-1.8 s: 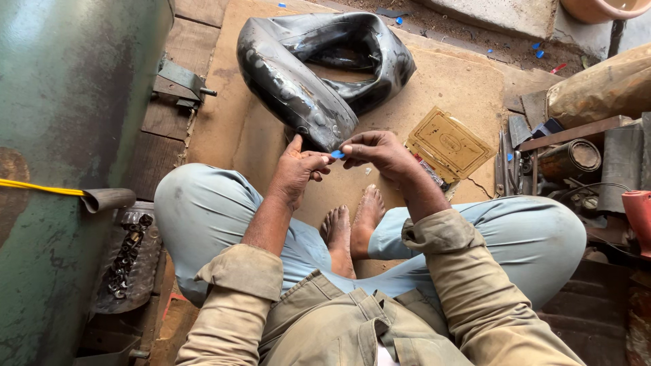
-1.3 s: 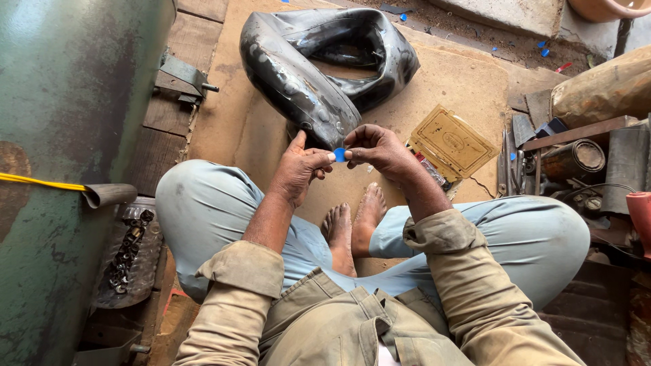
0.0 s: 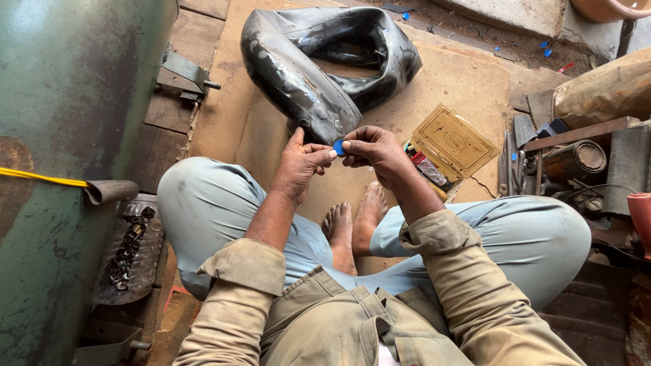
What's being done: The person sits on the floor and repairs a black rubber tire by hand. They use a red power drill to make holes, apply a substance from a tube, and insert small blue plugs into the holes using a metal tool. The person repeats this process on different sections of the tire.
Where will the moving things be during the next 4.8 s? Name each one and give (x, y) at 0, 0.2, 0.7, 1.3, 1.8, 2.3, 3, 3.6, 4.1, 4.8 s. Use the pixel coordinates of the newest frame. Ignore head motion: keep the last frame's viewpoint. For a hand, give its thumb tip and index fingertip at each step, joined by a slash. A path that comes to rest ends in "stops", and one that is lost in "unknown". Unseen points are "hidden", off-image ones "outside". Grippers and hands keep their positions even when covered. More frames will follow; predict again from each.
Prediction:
small round rubber patch: (340, 147) (338, 149) (336, 154) (335, 154) (336, 149) (336, 152) (356, 131) (360, 127) (353, 137) (347, 136)
blue patch backing film: (339, 147) (338, 149) (335, 154) (335, 152) (334, 150) (331, 154) (326, 160) (314, 156) (305, 137) (213, 85)
left hand: (333, 154)/(303, 127) (330, 154)/(299, 128) (330, 156)/(301, 128) (326, 154)/(298, 130) (327, 149)/(298, 130) (328, 152)/(304, 125) (325, 164)/(306, 127) (311, 161)/(294, 138) (306, 138)/(307, 142) (282, 156)/(271, 140)
right hand: (347, 142)/(346, 141) (346, 142)/(343, 147) (341, 148)/(338, 153) (341, 151)/(338, 148) (345, 144)/(345, 141) (339, 148)/(338, 145) (362, 129)/(363, 125) (366, 124)/(367, 122) (352, 137)/(353, 132) (356, 133)/(352, 132)

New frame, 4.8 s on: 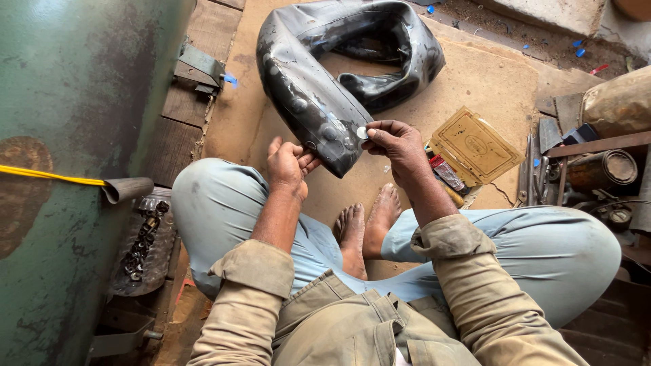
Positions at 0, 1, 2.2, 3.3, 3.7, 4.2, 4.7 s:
black rubber inner tube: (325, 87) (333, 81) (337, 78) (331, 82) (335, 83) (338, 83) (352, 83)
small round rubber patch: (363, 132) (369, 91) hidden (334, 148) (333, 149) (343, 145) hidden
left hand: (296, 151)/(286, 135) (301, 131)/(310, 128) (304, 128)/(316, 127) (309, 125)/(322, 123) (314, 129)/(322, 126) (326, 151)/(319, 134) (330, 127)/(316, 110)
right hand: (372, 130)/(368, 128) (375, 92)/(379, 91) (377, 92)/(380, 92) (339, 146)/(339, 142) (339, 147)/(339, 144) (354, 143)/(355, 140) (426, 124)/(434, 109)

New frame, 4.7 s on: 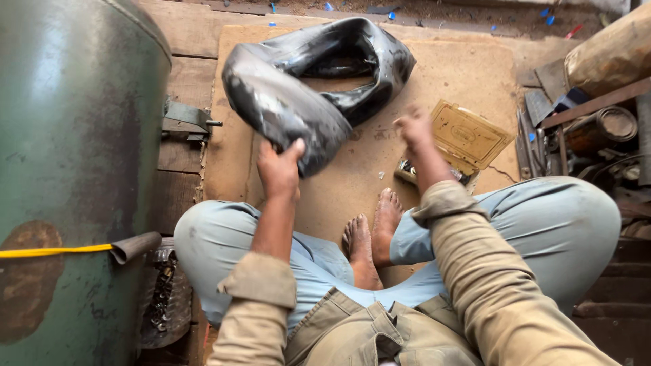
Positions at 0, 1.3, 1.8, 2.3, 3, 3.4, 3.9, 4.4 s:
black rubber inner tube: (308, 100) (299, 133) (331, 130) stops
wooden-handled patch roller: (432, 177) (432, 177) (432, 177) (447, 165) (337, 179) (331, 179) (338, 181) (338, 183)
left hand: (301, 143)/(285, 131) (326, 175)/(324, 185) (331, 189)/(320, 178) (345, 210)/(338, 182) (357, 212)/(339, 180) (354, 205)/(342, 183) (348, 199)/(343, 183) (351, 195)/(341, 180)
right hand: (398, 120)/(404, 104) (489, 102)/(488, 105) (438, 176)/(442, 173) (437, 162)/(453, 163) (338, 183)/(342, 176) (336, 185)/(340, 183) (338, 184)/(341, 184) (338, 183)/(341, 176)

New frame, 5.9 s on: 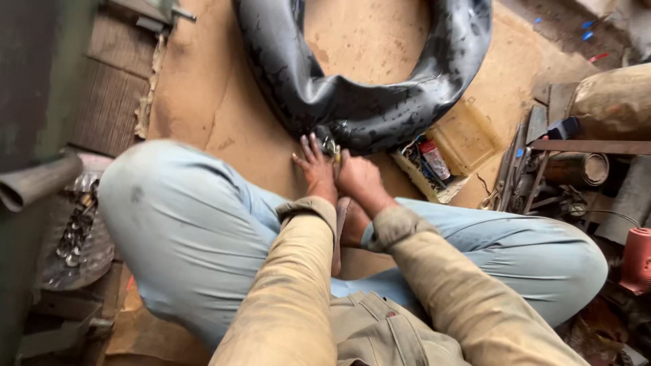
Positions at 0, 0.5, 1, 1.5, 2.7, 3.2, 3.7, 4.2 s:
wooden-handled patch roller: (336, 155) (337, 149) (337, 133) (335, 133) (338, 136) (338, 142) (337, 146) (375, 149)
left hand: (331, 153)/(331, 133) (333, 153)/(327, 132) (336, 176)/(333, 140) (337, 180)/(332, 136) (339, 173)/(337, 140) (339, 189)/(333, 145) (336, 172)/(324, 142) (342, 193)/(341, 142)
right hand: (335, 154)/(343, 154) (336, 155)/(345, 155) (335, 148)/(344, 146) (335, 140)/(343, 141) (342, 150)/(340, 134) (349, 155)/(342, 138) (347, 159)/(340, 142) (382, 162)/(382, 141)

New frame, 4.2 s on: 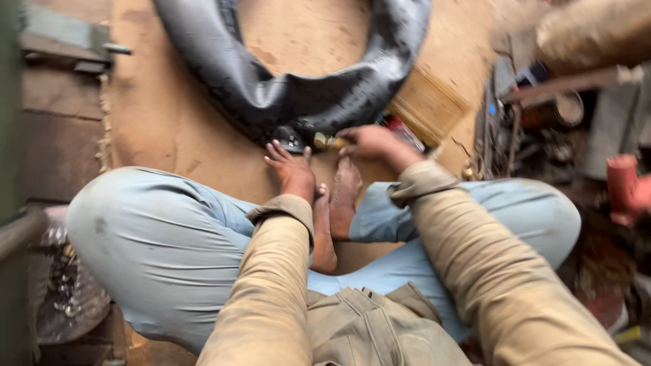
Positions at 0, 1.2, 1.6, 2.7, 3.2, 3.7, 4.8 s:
wooden-handled patch roller: (335, 142) (405, 147) stops
long flat metal file: hidden (502, 111) (488, 112) (494, 36) (353, 110) (348, 105) (338, 122)
left hand: (318, 192)/(305, 146) (334, 183)/(314, 139) (329, 189)/(308, 147) (332, 190)/(314, 146) (336, 186)/(318, 142) (336, 179)/(318, 141) unknown
right hand: (344, 152)/(339, 134) (498, 109)/(509, 105) (475, 114)/(494, 117) (481, 17)/(475, 32) (343, 106)/(344, 115) (334, 100)/(329, 105) (322, 111)/(314, 114)

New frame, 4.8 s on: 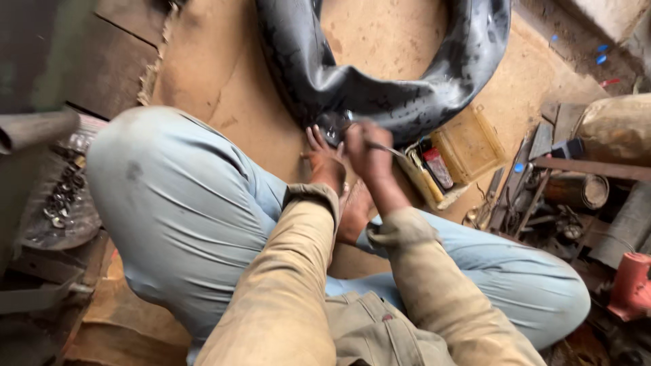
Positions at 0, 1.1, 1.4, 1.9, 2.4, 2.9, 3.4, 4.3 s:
black rubber inner tube: (378, 98) (378, 98) (378, 98) (378, 98) (329, 99) (316, 87) (481, 70) outside
long flat metal file: (368, 142) (375, 134) (382, 136) (376, 146) (478, 225) (433, 258) hidden hidden
right hand: (357, 126)/(348, 124) (364, 126)/(354, 127) (369, 126)/(361, 130) (363, 131)/(357, 135) (473, 202)/(459, 228) (460, 241)/(446, 259) (466, 138)/(429, 141) unknown

